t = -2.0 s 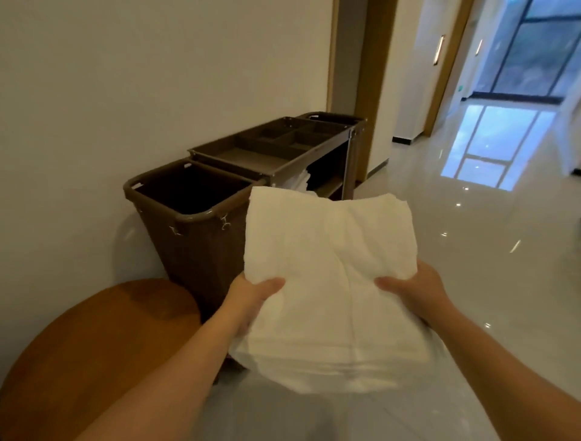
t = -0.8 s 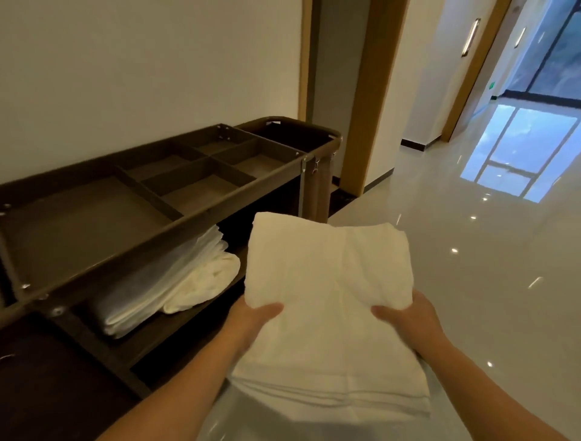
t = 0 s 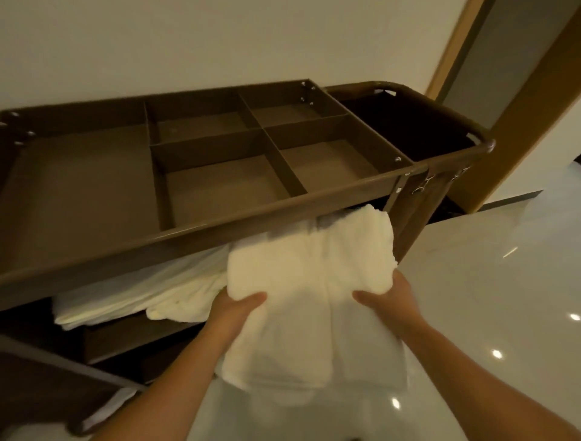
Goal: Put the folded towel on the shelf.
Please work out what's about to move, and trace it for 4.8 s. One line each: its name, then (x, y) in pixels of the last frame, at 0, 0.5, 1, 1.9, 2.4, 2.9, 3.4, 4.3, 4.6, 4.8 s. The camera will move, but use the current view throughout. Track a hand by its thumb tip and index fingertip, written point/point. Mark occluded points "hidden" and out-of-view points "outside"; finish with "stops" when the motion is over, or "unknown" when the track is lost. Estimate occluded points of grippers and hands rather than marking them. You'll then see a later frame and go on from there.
stack of folded white towels: (313, 300) (317, 272) (317, 272) (310, 274) (310, 267) (308, 259) (304, 254) (302, 249) (348, 242) (348, 242)
left hand: (267, 291)/(254, 280) (278, 260)/(262, 261) (278, 260)/(246, 258) (301, 293)/(309, 277) (306, 306)/(307, 276) (283, 275)/(297, 251) (284, 274)/(288, 242) (273, 286)/(272, 258) (238, 300)/(238, 273) (96, 344)/(89, 299)
right hand: (354, 293)/(379, 272) (341, 245)/(358, 235) (347, 255)/(366, 238) (327, 281)/(329, 247) (324, 277)/(322, 256) (324, 278)/(318, 252) (317, 261)/(313, 236) (304, 268)/(298, 229) (268, 283)/(263, 273) (174, 267)/(167, 256)

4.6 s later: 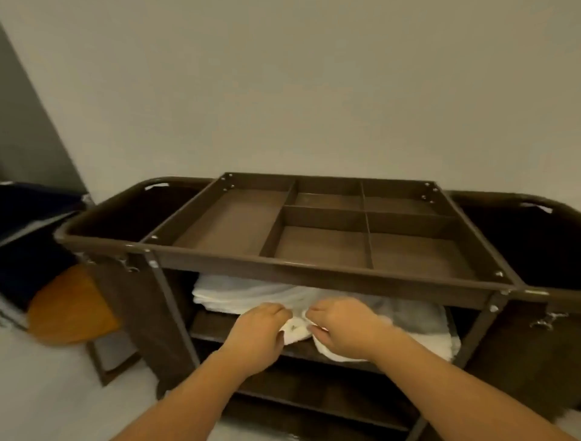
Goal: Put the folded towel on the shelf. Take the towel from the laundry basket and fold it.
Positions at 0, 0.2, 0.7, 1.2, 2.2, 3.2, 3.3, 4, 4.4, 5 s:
left hand: (280, 329)/(290, 309) (188, 291)/(198, 268) outside outside outside outside outside outside outside outside
right hand: (304, 323)/(308, 318) (238, 265)/(242, 262) outside outside outside outside outside outside (12, 257)/(27, 256) (12, 262)/(20, 265)

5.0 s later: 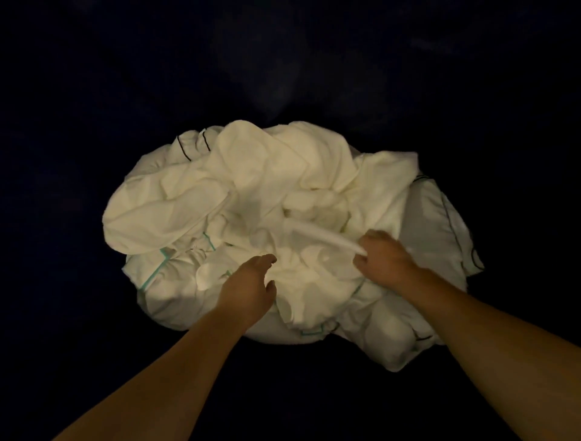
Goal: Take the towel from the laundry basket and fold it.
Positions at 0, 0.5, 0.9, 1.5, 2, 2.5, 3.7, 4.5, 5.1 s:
long white bath towel: (313, 227) (352, 250) (455, 351) hidden hidden hidden hidden hidden hidden
left hand: (275, 281)/(276, 255) (342, 302)/(333, 308) (454, 439)/(415, 377) unknown
right hand: (354, 255)/(362, 249) (387, 304)/(403, 304) (547, 378)/(521, 360) unknown

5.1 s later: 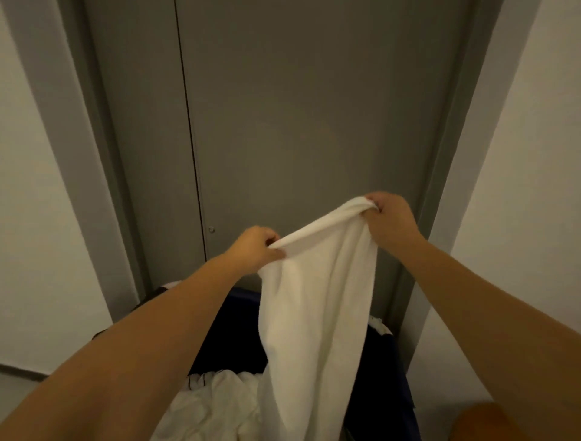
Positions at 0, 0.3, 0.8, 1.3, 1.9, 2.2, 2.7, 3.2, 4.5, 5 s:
long white bath towel: (313, 323) (308, 327) (304, 328) (333, 325) (329, 347) (322, 359) (335, 341) (325, 358) outside outside
left hand: (285, 252)/(281, 252) (268, 221)/(270, 231) (322, 206)/(326, 207) (328, 310)/(316, 294) (288, 264)/(289, 271) (315, 249)/(316, 253) (311, 317)/(303, 316) (352, 221)/(350, 231) outside/(492, 396) outside/(518, 440)
right hand: (367, 206)/(354, 206) (377, 226)/(365, 229) (315, 225)/(315, 228) (334, 197)/(329, 201) (389, 249)/(371, 243) (333, 280)/(325, 271) (338, 226)/(340, 225) (325, 270)/(336, 248) outside outside

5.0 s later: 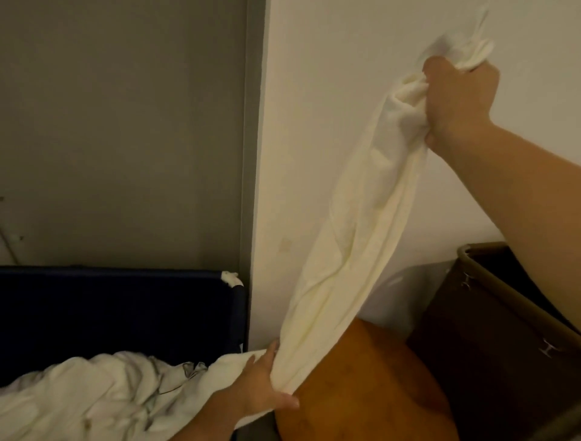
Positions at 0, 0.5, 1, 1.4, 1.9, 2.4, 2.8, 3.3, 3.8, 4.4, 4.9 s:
long white bath towel: (336, 268) (341, 267) (385, 159) (418, 182) (462, 265) (459, 275) (433, 281) (435, 288) (446, 290) (435, 298) (432, 306)
left hand: (305, 395)/(277, 338) (291, 271)/(287, 264) (421, 52)/(408, 45) (479, 77)/(464, 69) (444, 245)/(417, 210) (438, 205)/(429, 219) (400, 185)/(395, 200) (433, 207)/(429, 215) (412, 232)/(406, 236) (421, 205)/(429, 212) (412, 203)/(414, 210)
right hand: (426, 65)/(432, 56) (424, 96)/(425, 102) (525, 48)/(521, 57) (556, 73)/(555, 82) (471, 170)/(469, 171) (460, 194)/(451, 197) (454, 215)/(451, 211) (435, 215)/(426, 197) (446, 210)/(447, 215) (437, 223)/(426, 205) (426, 230)/(414, 211)

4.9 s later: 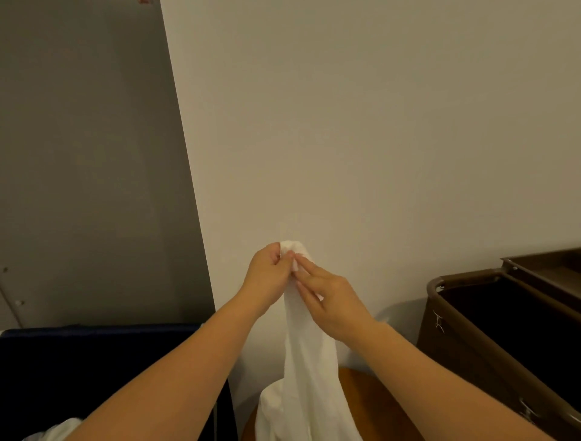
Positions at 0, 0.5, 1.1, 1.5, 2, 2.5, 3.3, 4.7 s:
long white bath towel: (309, 368) (298, 352) (270, 337) (273, 331) (296, 296) (329, 192) hidden outside
left hand: (292, 250)/(299, 256) (269, 230)/(284, 226) (233, 206)/(250, 197) (206, 199)/(223, 192) (184, 162)/(198, 174) outside unknown
right hand: (300, 280)/(290, 259) (304, 294)/(299, 282) (288, 313)/(281, 290) (343, 322)/(339, 315) (378, 195)/(387, 202) outside unknown

